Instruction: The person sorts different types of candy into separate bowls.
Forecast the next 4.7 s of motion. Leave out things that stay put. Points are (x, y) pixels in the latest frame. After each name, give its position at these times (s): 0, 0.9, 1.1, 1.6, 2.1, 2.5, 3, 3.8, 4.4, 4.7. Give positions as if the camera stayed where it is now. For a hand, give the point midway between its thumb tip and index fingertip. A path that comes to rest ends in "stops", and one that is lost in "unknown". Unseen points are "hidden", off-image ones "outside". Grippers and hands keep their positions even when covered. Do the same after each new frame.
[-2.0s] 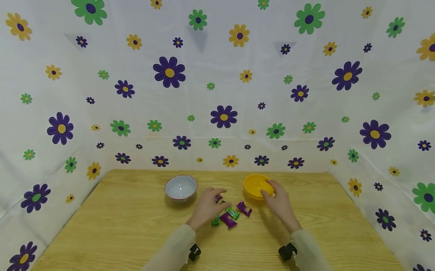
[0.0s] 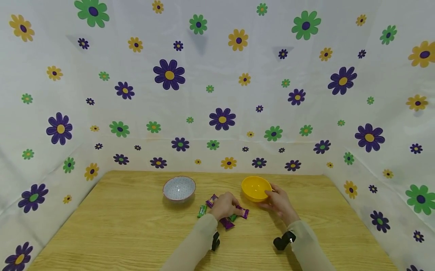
purple wrapped candy: (243, 212) (241, 204) (241, 198) (243, 193) (250, 190) (252, 193) stops
left hand: (234, 206) (233, 200) (233, 195) (236, 190) (242, 187) (243, 186) (239, 186) (219, 211) (220, 215) (220, 216)

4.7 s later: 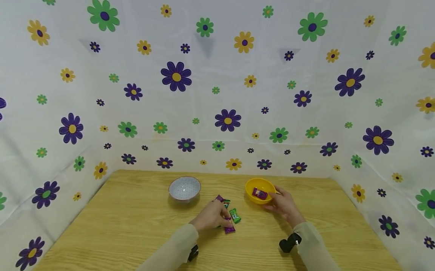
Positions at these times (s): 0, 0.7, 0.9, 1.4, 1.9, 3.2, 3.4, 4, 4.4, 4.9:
purple wrapped candy: (229, 226) (229, 228) (228, 226) (231, 214) (236, 206) (253, 194) (256, 195) (259, 193) stops
left hand: (224, 216) (223, 218) (223, 217) (223, 205) (228, 198) (240, 187) (243, 187) (243, 188) (236, 187) (222, 188)

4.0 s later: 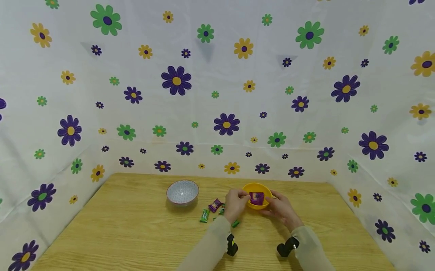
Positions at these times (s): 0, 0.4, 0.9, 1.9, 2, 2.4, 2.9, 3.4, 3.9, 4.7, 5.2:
purple wrapped candy: (215, 205) (215, 205) (216, 206) (216, 207) (216, 206) (215, 207) (217, 210) (218, 214) (219, 211) (237, 195) (252, 198)
left hand: (241, 192) (234, 191) (220, 192) (211, 200) (211, 200) (211, 200) (210, 202) (212, 205) (212, 201) (228, 186) (239, 188)

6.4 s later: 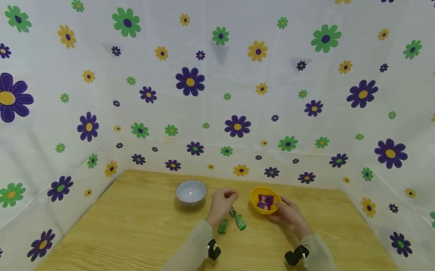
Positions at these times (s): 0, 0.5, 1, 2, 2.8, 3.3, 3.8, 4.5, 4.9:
green wrapped candy: (240, 222) (240, 222) (240, 222) (240, 222) (240, 222) (240, 222) (241, 224) (234, 221) (230, 211)
left hand: (231, 190) (210, 190) (192, 187) (175, 184) stops
right hand: (265, 195) (267, 196) (267, 196) (270, 194) (233, 213) (231, 214) (231, 216) (228, 212) (227, 203)

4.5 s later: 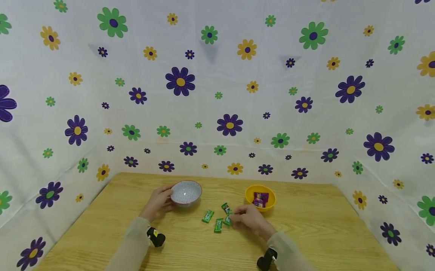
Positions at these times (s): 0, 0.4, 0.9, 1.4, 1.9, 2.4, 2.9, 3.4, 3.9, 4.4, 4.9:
green wrapped candy: (228, 220) (225, 210) (214, 195) (196, 192) (188, 198) stops
right hand: (222, 211) (221, 202) (210, 191) (195, 188) (191, 191) (203, 188) (211, 196) (212, 209) (211, 215) stops

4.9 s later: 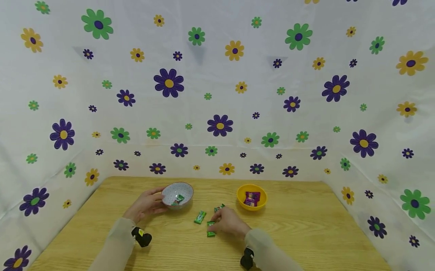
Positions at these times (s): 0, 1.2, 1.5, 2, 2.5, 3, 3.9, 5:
green wrapped candy: (211, 230) (199, 219) (198, 213) (191, 197) (185, 197) (175, 198) stops
right hand: (203, 219) (195, 209) (193, 205) (189, 191) (183, 190) (185, 195) (194, 208) (192, 211)

